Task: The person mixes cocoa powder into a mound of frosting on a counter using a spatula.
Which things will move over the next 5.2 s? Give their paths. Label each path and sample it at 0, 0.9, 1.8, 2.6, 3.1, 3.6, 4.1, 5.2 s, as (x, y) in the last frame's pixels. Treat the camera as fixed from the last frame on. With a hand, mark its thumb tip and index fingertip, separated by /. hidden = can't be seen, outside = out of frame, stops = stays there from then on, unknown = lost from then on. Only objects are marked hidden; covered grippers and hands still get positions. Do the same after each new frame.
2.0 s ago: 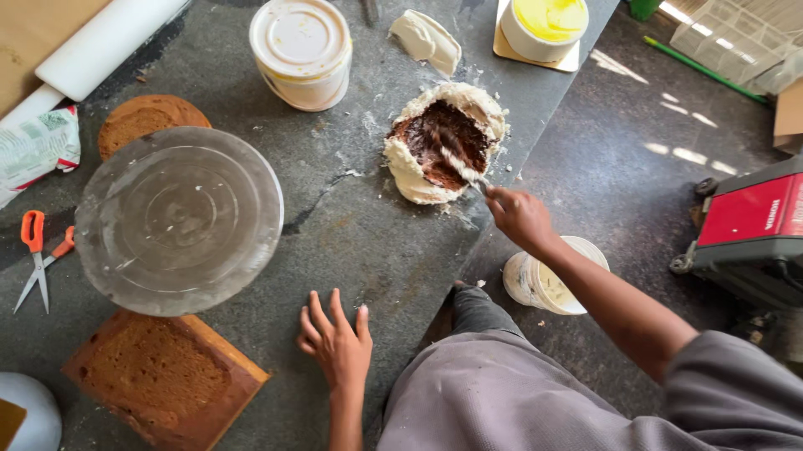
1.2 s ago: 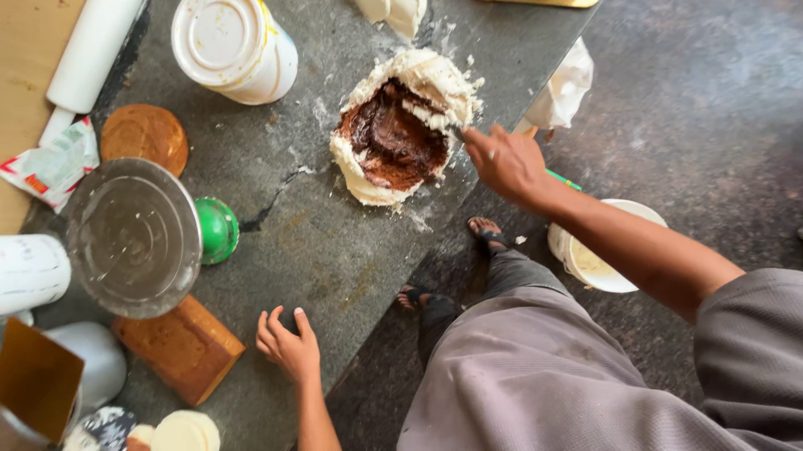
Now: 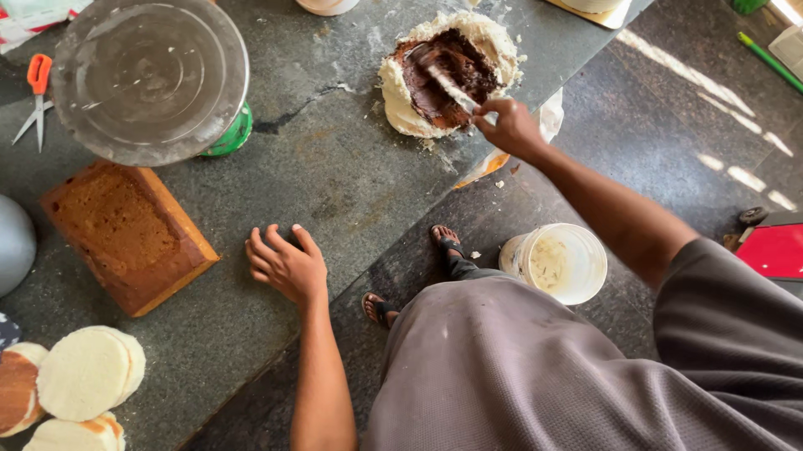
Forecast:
green-handled metal spatula: (474, 109) (496, 102) (483, 90) (491, 105) (489, 119) (472, 106) (514, 94) (434, 109)
mound of cocoa and white frosting: (449, 75) (447, 67) (443, 64) (454, 57) (448, 74) (440, 75) (454, 57) (447, 71)
left hand: (294, 227)/(273, 227) (293, 226)/(270, 225) (306, 232)/(287, 235) (320, 244)/(300, 239) (318, 244)/(301, 243) (317, 245)/(298, 248) (322, 240)/(305, 237) (322, 234)/(305, 238)
right hand: (481, 120)/(479, 115) (504, 117)/(498, 109) (485, 97)/(485, 100) (512, 113)/(511, 115) (501, 133)/(496, 125) (469, 114)/(473, 109) (527, 105)/(522, 97) (442, 124)/(438, 114)

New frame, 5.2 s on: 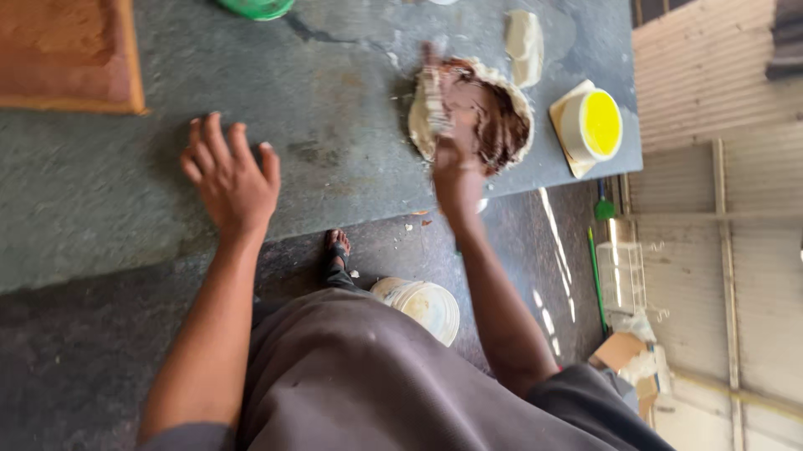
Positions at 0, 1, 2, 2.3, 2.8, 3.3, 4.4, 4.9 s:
green-handled metal spatula: (442, 133) (508, 171) (486, 179) (566, 184) (494, 148) (465, 152) (498, 185) (552, 198)
mound of cocoa and white frosting: (470, 115) (484, 117) (482, 111) (484, 115) (475, 112) (483, 106) (496, 104) (490, 117)
left hand: (258, 144)/(235, 132) (248, 145)/(234, 128) (247, 100)/(224, 83) (244, 101)/(222, 91) (247, 99)/(225, 82) (250, 104)/(226, 89) (243, 99)/(216, 82) (226, 92)/(201, 69)
right hand: (438, 149)/(441, 140) (507, 181)/(502, 179) (488, 198)/(485, 188) (568, 199)/(557, 194) (492, 159)/(490, 158) (462, 154)/(458, 148) (503, 199)/(510, 185) (547, 215)/(560, 197)

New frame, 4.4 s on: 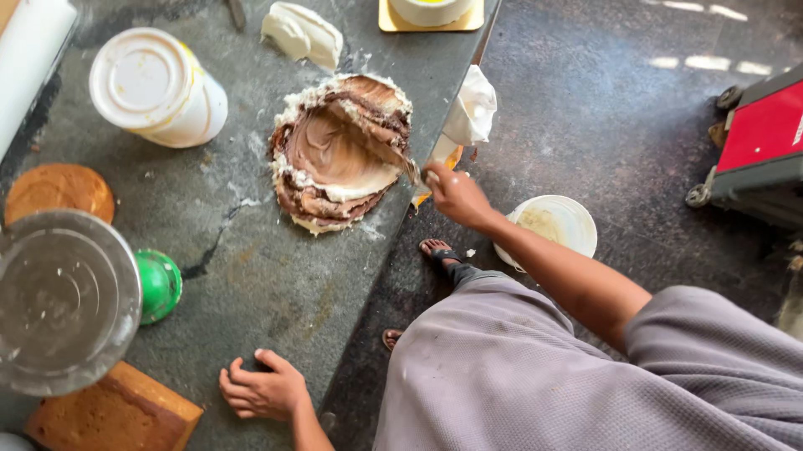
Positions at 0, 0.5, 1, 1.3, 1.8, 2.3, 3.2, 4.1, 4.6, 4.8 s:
green-handled metal spatula: (417, 175) (456, 127) (369, 215) (344, 178) (412, 163) (395, 149) (403, 164) (396, 164) (393, 196) (374, 176)
left hand: (259, 350)/(241, 362) (251, 357)/(230, 367) (256, 353)/(236, 363) (263, 352)/(241, 360) (262, 361)/(241, 371) (256, 360)/(236, 370) (286, 350)/(267, 361) (285, 349)/(270, 360) (270, 354)/(252, 364) (260, 353)/(240, 362)
right hand: (432, 177)/(423, 163) (469, 141)/(460, 117) (381, 232)/(368, 209) (361, 199)/(346, 177) (429, 177)/(417, 161) (400, 156)/(392, 141) (403, 169)/(394, 160) (401, 169)/(398, 168) (402, 203)/(398, 196) (370, 189)/(372, 177)

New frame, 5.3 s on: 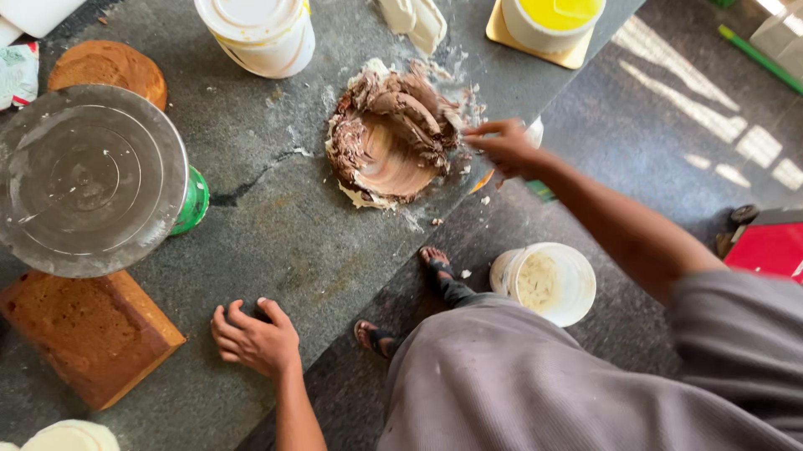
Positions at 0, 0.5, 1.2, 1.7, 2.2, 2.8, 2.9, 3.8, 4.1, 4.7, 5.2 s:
green-handled metal spatula: (464, 138) (428, 177) (425, 183) (478, 217) (524, 162) (385, 208) (385, 180) (463, 126) (467, 147) (489, 91) (489, 51)
mound of cocoa and white frosting: (394, 135) (407, 143) (410, 149) (402, 144) (406, 145) (396, 142) (391, 132) (396, 115) (400, 126) (408, 122) (418, 140)
left hand: (262, 304)/(240, 308) (268, 311)/(246, 315) (274, 311)/(252, 315) (266, 316)/(245, 321) (269, 312)/(250, 319) (276, 303)/(255, 306) (279, 302)/(257, 304) (299, 310)/(281, 317) (304, 320)/(287, 320) (305, 321)/(284, 322) (311, 318)/(294, 317)
right hand: (473, 142)/(470, 142) (439, 191)/(434, 184) (428, 194)/(427, 186) (491, 217)/(485, 213) (534, 180)/(531, 158) (393, 206)/(388, 184) (393, 197)/(387, 179) (470, 135)/(465, 123) (487, 148)/(465, 143) (500, 99)/(492, 85) (527, 37)/(500, 38)

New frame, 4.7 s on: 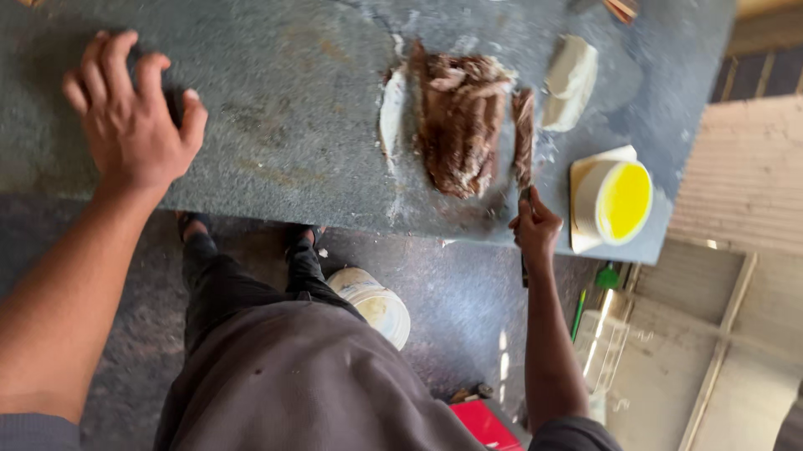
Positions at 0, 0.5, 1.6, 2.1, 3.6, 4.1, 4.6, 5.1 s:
green-handled metal spatula: (524, 185) (587, 163) (479, 179) (449, 169) (441, 168) (460, 171) (434, 221) (423, 96)
mound of cocoa and white frosting: (459, 121) (469, 140) (445, 100) (472, 97) (454, 100) (468, 94) (459, 93) (464, 76)
left hand: (172, 109)/(152, 80) (181, 115)/(168, 91) (188, 73)/(158, 45) (182, 49)/(154, 15) (133, 13)/outside (139, 7)/outside (148, 23)/outside (155, 8)/outside
right hand: (523, 200)/(530, 185) (616, 192)/(606, 167) (470, 207)/(474, 199) (446, 187)/(452, 187) (442, 167)/(452, 160) (467, 203)/(457, 172) (413, 248)/(427, 233) (412, 131)/(427, 111)

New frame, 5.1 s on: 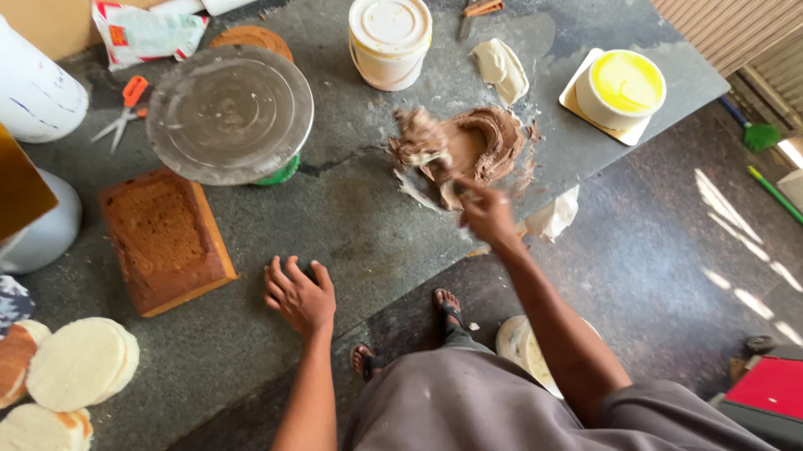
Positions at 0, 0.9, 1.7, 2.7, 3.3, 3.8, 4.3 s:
green-handled metal spatula: (452, 178) (521, 156) (552, 147) (502, 128) (530, 163) (504, 200) (544, 185)
mound of cocoa and white frosting: (464, 150) (474, 151) (460, 165) (484, 163) (479, 157) (463, 163) (470, 169)
left hand: (310, 261)/(290, 256) (332, 274)/(311, 271) (329, 275)/(310, 275) (335, 298)/(319, 299) (337, 278)/(322, 279) (329, 274)/(311, 273) (334, 279)/(315, 279)
right hand: (464, 200)/(461, 182) (526, 175)/(521, 168) (573, 170)/(561, 146) (510, 129)/(490, 131) (542, 169)/(535, 166) (507, 205)/(505, 205) (579, 191)/(568, 185)

